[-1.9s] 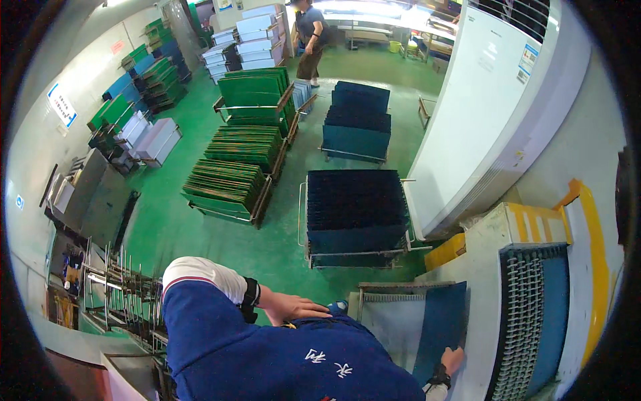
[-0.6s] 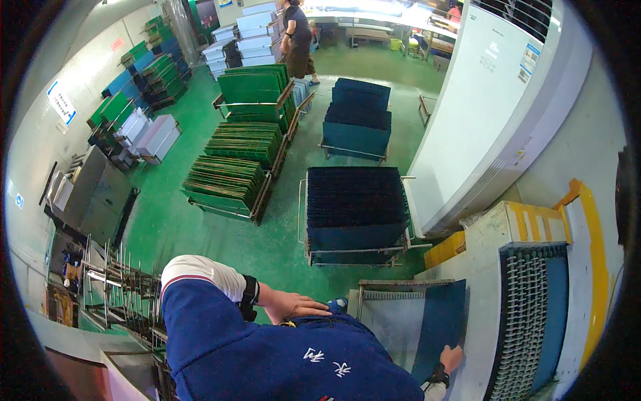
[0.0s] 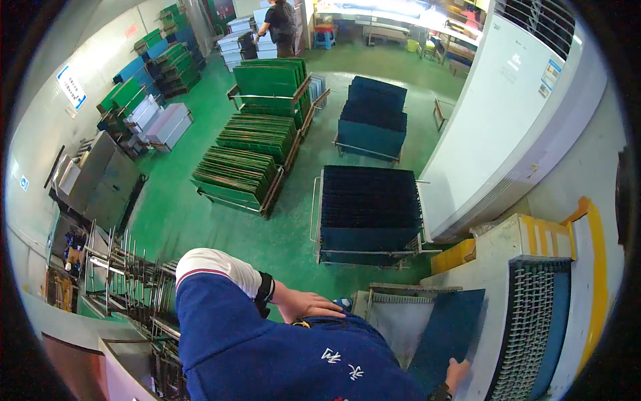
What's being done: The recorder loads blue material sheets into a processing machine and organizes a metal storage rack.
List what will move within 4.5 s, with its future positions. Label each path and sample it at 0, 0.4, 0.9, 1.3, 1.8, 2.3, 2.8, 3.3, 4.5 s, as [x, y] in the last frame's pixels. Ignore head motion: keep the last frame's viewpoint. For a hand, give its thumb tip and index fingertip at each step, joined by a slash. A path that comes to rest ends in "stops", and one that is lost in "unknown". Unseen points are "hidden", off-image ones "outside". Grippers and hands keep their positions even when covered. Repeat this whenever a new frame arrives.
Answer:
large blue sheet: [451, 336] [485, 351] [536, 345] [537, 348] [545, 347] [543, 347] [536, 344] [544, 281] [544, 281]
empty slotted metal rack: [411, 328] [411, 328] [411, 328] [411, 328] [411, 328] [411, 328] [411, 328] [411, 328] [399, 344]
left hand: [298, 332]/[343, 315] [298, 328]/[346, 314] [310, 316]/[336, 307] [307, 303]/[326, 298] unknown
right hand: [451, 363]/[461, 364] [484, 388]/[490, 388] [488, 400]/[491, 399] [501, 379]/[500, 375] [508, 359]/[510, 358] [507, 353]/[520, 353] [509, 356]/[520, 356] [400, 397]/[390, 398] [449, 327]/[445, 331]

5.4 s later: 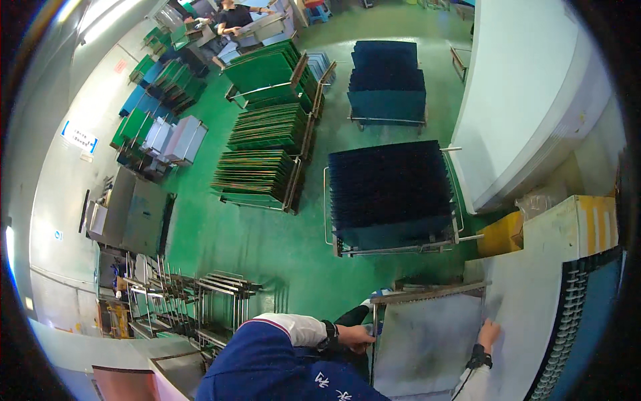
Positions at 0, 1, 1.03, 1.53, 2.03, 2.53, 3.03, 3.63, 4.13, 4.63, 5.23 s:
empty slotted metal rack: [429, 341] [436, 336] [436, 337] [440, 336] [434, 329] [431, 334] [433, 335] [431, 338] [437, 353] [433, 358] [239, 293]
left hand: [376, 342]/[368, 346] [407, 309]/[414, 294] [407, 309]/[414, 294] [405, 307]/[411, 298] [407, 309]/[411, 301] [401, 311]/[409, 300] [404, 309]/[412, 298] [404, 304]/[412, 294] [405, 321]/[420, 309] [356, 351]/[380, 335] [181, 315]/[167, 293]
right hand: [489, 320]/[488, 327] [489, 327]/[489, 334] [488, 327]/[488, 334] [487, 329]/[488, 334] [486, 326]/[489, 333] [485, 334]/[490, 333] [489, 328]/[491, 329] [463, 380]/[465, 379] [458, 358]/[461, 356] [428, 335]/[431, 333] [341, 315]/[347, 310]

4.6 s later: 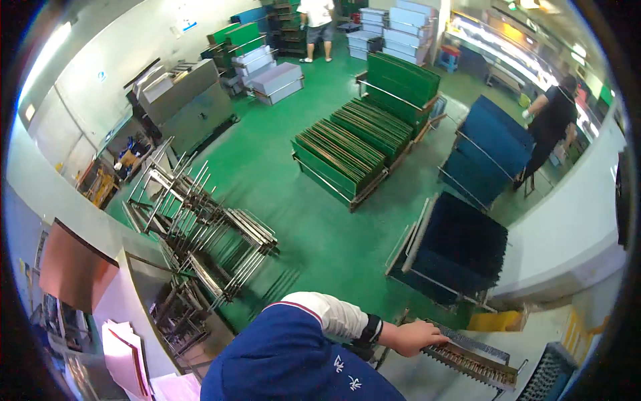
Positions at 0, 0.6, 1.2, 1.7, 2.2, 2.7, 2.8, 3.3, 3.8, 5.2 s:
empty slotted metal rack: [451, 376] [332, 253] [250, 219] [203, 225] [198, 231] [210, 243] [212, 243] [216, 245] [220, 248] [297, 199]
left hand: [416, 348]/[446, 339] [252, 242]/[256, 210] [216, 269]/[205, 259] [207, 280]/[202, 278] [213, 278]/[210, 277] [219, 279]/[217, 281] [218, 277]/[213, 281] [214, 272]/[210, 275] [217, 274]/[208, 275] [236, 290]/[238, 294]
right hand: [438, 363]/[440, 362] [415, 315]/[417, 313] [329, 200]/[331, 198] [252, 204]/[255, 203] [233, 221]/[236, 219] [237, 230]/[242, 227] [238, 231]/[243, 227] [239, 230]/[242, 224] [243, 235]/[248, 229] [291, 248]/[296, 251]

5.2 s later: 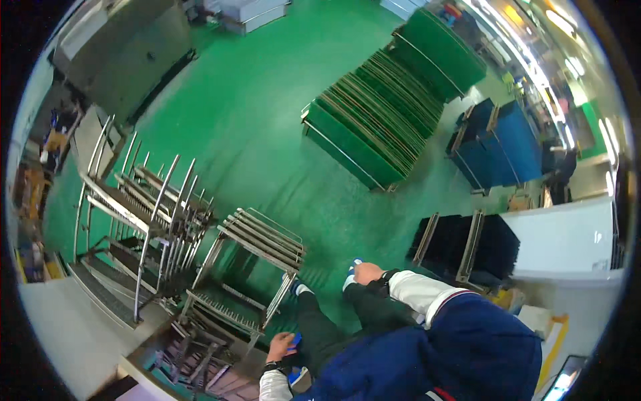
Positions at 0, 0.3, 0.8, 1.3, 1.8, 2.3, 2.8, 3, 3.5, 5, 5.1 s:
metal rack full of dark blue sheets: [486, 249] [486, 249] [486, 249] [486, 249] [486, 249] [486, 249] [474, 260] [469, 260] [465, 284] [436, 363] [431, 358]
left hand: [291, 336]/[288, 334] [315, 332]/[308, 334] [362, 272]/[355, 276] [397, 225]/[388, 226] [459, 217]/[448, 220] [475, 222]/[456, 226] [468, 226]/[453, 232] [463, 222]/[452, 230] [481, 227]/[473, 235] [492, 338]/[484, 335] [489, 332]/[482, 328]
right hand: [355, 278]/[357, 277] [397, 271]/[399, 271] [429, 297]/[428, 301] [426, 310]/[423, 314] [470, 310]/[467, 313] [502, 280]/[496, 285] [498, 275]/[489, 280] [496, 280]/[487, 287] [493, 320]/[485, 323] outside outside

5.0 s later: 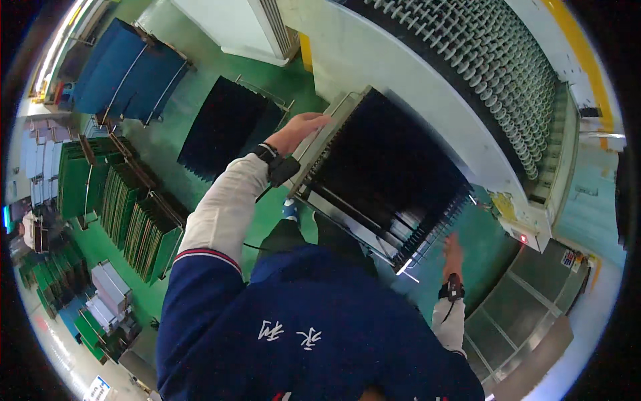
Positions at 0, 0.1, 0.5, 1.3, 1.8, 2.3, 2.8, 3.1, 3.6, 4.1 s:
blue sheet: hidden hidden hidden [345, 217] [353, 222] [405, 196] [447, 139] [473, 73] [477, 25] [482, 10]
blue sheet: hidden hidden hidden hidden hidden [406, 210] [453, 150] [496, 118] [547, 114] [548, 98]
left hand: [328, 119]/[327, 123] [313, 127]/[313, 128] [251, 197]/[254, 196] [235, 217]/[239, 215] [235, 206]/[241, 205] [286, 183]/[296, 175] [349, 136]/[357, 138] [374, 45]/[375, 49] [430, 79]/[429, 39] [434, 41]/[433, 10]
right hand: [455, 235]/[450, 235] [458, 232]/[458, 229] [366, 236]/[372, 220] [380, 219]/[385, 216] [391, 218]/[398, 215] [467, 217]/[466, 214] [495, 144]/[488, 139] [536, 135]/[537, 135] [498, 142]/[518, 133] [514, 131]/[530, 125]

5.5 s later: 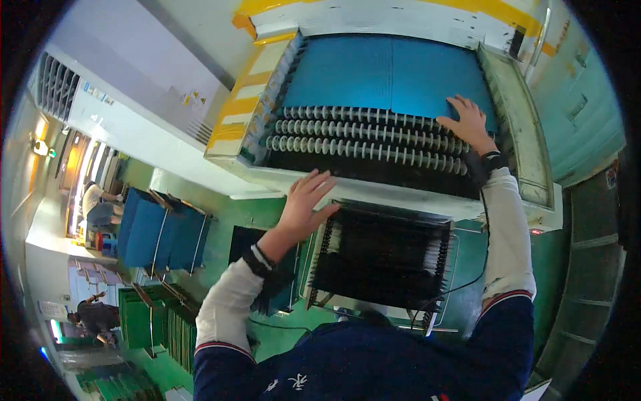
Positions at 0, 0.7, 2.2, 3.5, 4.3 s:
blue sheet: hidden hidden [364, 285] [359, 213] [325, 173]
blue sheet: hidden hidden [367, 280] [366, 220] [442, 178]
left hand: [333, 206]/[332, 180] [307, 305]/[305, 301] [301, 318]/[301, 314] [279, 267]/[289, 260] [276, 223]/[278, 217]
right hand: [442, 119]/[453, 97] [366, 309]/[363, 292] [393, 291]/[399, 286] [435, 192]/[428, 191] [488, 249]/[482, 252]

